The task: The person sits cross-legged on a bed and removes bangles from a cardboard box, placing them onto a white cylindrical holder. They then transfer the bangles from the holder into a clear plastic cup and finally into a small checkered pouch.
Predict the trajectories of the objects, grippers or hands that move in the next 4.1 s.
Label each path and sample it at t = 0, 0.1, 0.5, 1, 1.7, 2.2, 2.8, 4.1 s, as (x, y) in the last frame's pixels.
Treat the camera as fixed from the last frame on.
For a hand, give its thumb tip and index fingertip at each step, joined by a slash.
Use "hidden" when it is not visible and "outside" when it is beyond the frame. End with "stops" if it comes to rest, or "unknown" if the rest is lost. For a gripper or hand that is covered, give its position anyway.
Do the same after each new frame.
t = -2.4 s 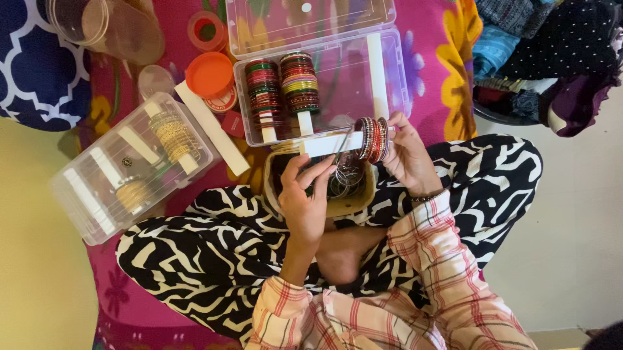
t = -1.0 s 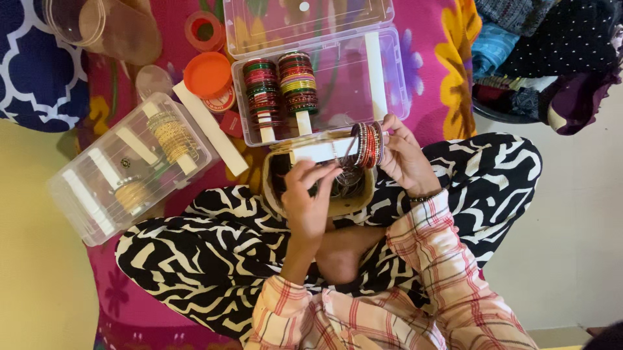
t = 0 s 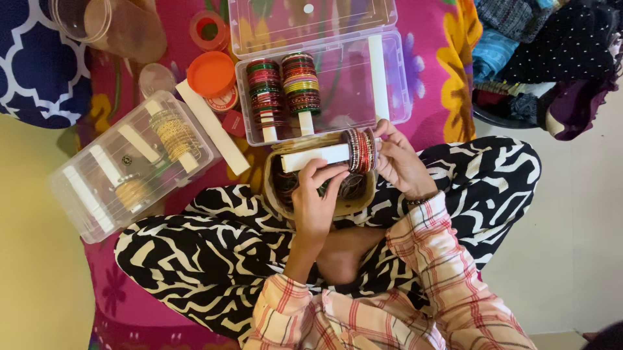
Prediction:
white bangle holder stick: (329, 155) (329, 154) (328, 151) (344, 137) (342, 132) (332, 142) (346, 125) (318, 151)
stack of red and silver bangles: (361, 151) (360, 151) (362, 149) (376, 138) (374, 136) (365, 145) (379, 133) (354, 150)
thin metallic bangle: hidden (345, 149) (348, 147) (283, 159) hidden hidden hidden hidden
left hand: (344, 174)/(322, 160) (344, 171)/(319, 165) (341, 171)/(318, 161) (279, 175)/(244, 180) (316, 179)/(295, 156) (349, 172)/(307, 149) (255, 159)/(200, 162) (335, 166)/(307, 153)
right hand: (378, 142)/(378, 135) (376, 141)/(376, 134) (378, 139)/(378, 132) (390, 130)/(391, 125) (388, 127)/(390, 122) (379, 136)/(380, 129) (394, 127)/(397, 120) (367, 143)/(368, 135)

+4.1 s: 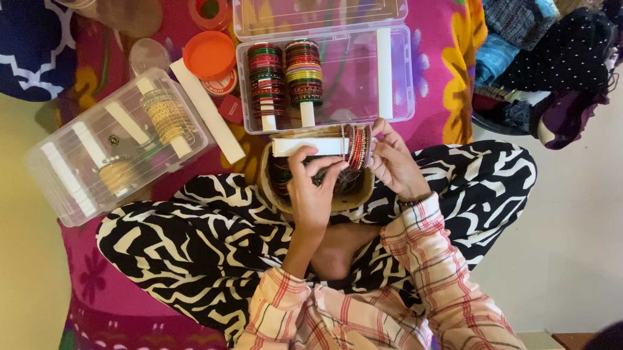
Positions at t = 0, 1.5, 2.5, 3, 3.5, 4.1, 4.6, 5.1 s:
white bangle holder stick: (321, 147) (314, 153) (332, 138) (321, 146) (327, 144) (328, 142) (319, 142) (332, 136)
silver studded bangle: hidden hidden hidden (347, 149) (261, 155) hidden hidden hidden
left hand: (340, 163)/(313, 148) (322, 175)/(300, 172) (317, 178)/(297, 169) (334, 168)/(312, 157) (240, 159)/(208, 160) (287, 172)/(262, 150) (341, 170)/(302, 143) (257, 158)/(199, 149)

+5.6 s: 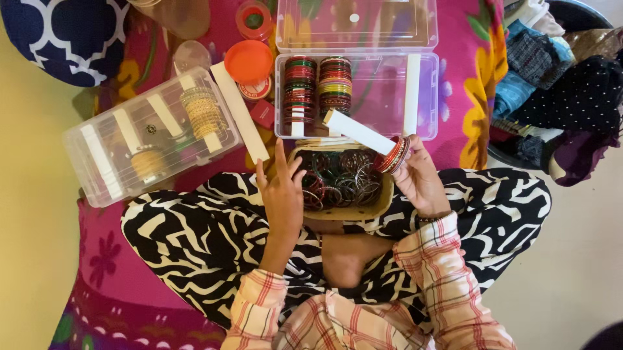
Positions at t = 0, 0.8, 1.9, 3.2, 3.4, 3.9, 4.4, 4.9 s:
white bangle holder stick: (364, 135) (343, 146) (355, 141) (339, 143) (343, 151) (360, 138) (334, 142) (334, 155)
stack of red and silver bangles: (394, 156) (380, 160) (390, 156) (376, 160) (381, 162) (393, 157) (371, 161) (372, 165)
red bangle: hidden (377, 156) (297, 141) hidden hidden hidden hidden hidden
red bangle: hidden hidden hidden (356, 152) (309, 141) (315, 174) hidden hidden
red bangle: hidden hidden hidden hidden hidden hidden (369, 159) (341, 152)
left hand: (304, 170)/(280, 141) (367, 174)/(330, 134) (277, 152)/(221, 139) (345, 171)/(300, 140) (290, 155)/(233, 138) (301, 168)/(265, 137) (362, 180)/(322, 139) (346, 173)/(304, 136)
right hand: (408, 150)/(407, 146) (390, 159)/(392, 153) (397, 157)/(401, 149) (385, 159)/(386, 152) (387, 159)/(388, 156) (399, 154)/(400, 145) (379, 160)/(380, 151) (378, 163)/(380, 156)

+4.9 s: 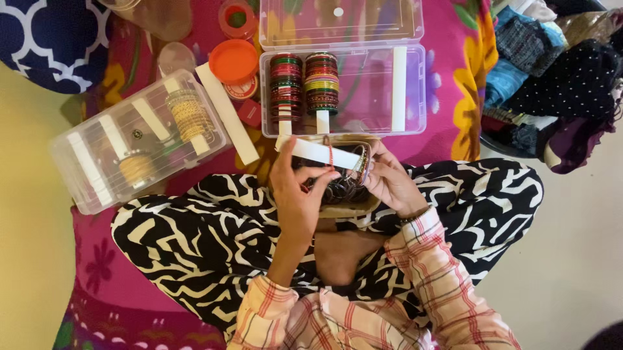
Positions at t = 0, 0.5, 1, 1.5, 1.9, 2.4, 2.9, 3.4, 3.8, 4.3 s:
white bangle holder stick: (324, 155) (366, 124) (333, 139) (332, 136) (341, 147) (347, 140) (326, 132) (324, 146) (330, 152) (361, 143)
stack of red and silver bangles: (363, 163) (394, 150) (368, 160) (370, 159) (382, 160) (383, 156) (363, 155) hidden hidden hidden
red bangle: (329, 153) (287, 175) hidden hidden hidden hidden hidden hidden hidden hidden
silver beaded bangle: hidden hidden hidden (366, 157) (300, 138) (301, 170) hidden hidden hidden hidden
green bangle: hidden hidden hidden hidden hidden hidden (360, 154) (340, 153) (311, 149) (304, 163)
dark red bangle: hidden hidden hidden hidden hidden hidden hidden (344, 154) (363, 160) (394, 150)
pale lavender bangle: hidden hidden hidden hidden hidden hidden hidden (363, 159) (369, 161) (402, 149)
left hand: (335, 173)/(290, 138) (272, 165)/(230, 136) (349, 186)/(310, 144) (357, 178)/(317, 143) (285, 156)/(235, 136) (288, 170)/(247, 140) (350, 174)/(311, 136) (344, 171)/(307, 138) (316, 164)/(281, 146) (302, 165)/(268, 136)
right hand: (369, 162)/(370, 154) (405, 145)/(403, 138) (376, 157)/(378, 150) (378, 158)/(379, 146) (384, 157)/(387, 151) (388, 153)/(391, 147) (369, 152)/(369, 146) (370, 153)/(371, 149) (373, 157)/(375, 151) (401, 148)/(407, 143)

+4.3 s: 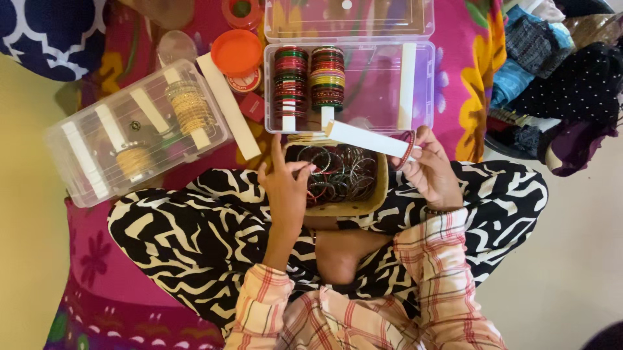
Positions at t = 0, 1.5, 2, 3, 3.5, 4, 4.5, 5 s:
white bangle holder stick: (372, 141) (388, 132) (356, 128) (404, 114) (402, 97) (388, 101) (374, 102) (369, 110)
checkered zip pouch: (333, 176) (333, 176) (333, 176) (333, 176) (333, 176) (333, 176) (333, 176) (339, 187)
dark red bangle: (406, 150) (341, 163) hidden hidden hidden hidden hidden hidden
pale lavender bangle: (411, 149) (418, 144) (389, 149) (359, 159) (367, 175) stops
left hand: (312, 162)/(278, 131) (324, 166)/(302, 143) (379, 171)/(361, 148) (344, 165)/(321, 134) (287, 153)/(265, 138) (285, 161)/(275, 149) (300, 161)/(303, 150) (306, 162)/(307, 145)
right hand: (413, 148)/(419, 143) (431, 141)/(433, 136) (398, 147)/(400, 140) (444, 133)/(447, 130) (431, 130)/(436, 132) (422, 118)/(428, 122) (401, 112)/(399, 101) (413, 165)/(425, 152)

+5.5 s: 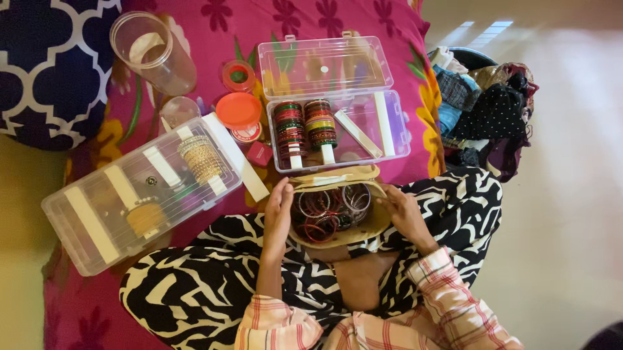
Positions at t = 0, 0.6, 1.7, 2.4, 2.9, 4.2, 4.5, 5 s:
checkered zip pouch: (338, 208) (334, 205) (335, 208) (329, 217) (326, 214) (332, 201) (333, 203) (341, 199)
left hand: (289, 188)/(287, 179) (275, 206)/(278, 165) (344, 259)/(345, 228) (353, 181)/(349, 176) (350, 184)/(341, 177) (287, 251)/(285, 249) (284, 211)/(283, 205) (284, 214)/(285, 210)
right hand: (379, 201)/(378, 188) (372, 194)/(370, 182) (371, 182)/(358, 171) (377, 189)/(373, 179) (372, 252)/(372, 243) (370, 214)/(378, 220) (372, 222)/(377, 223) (308, 229)/(305, 216)

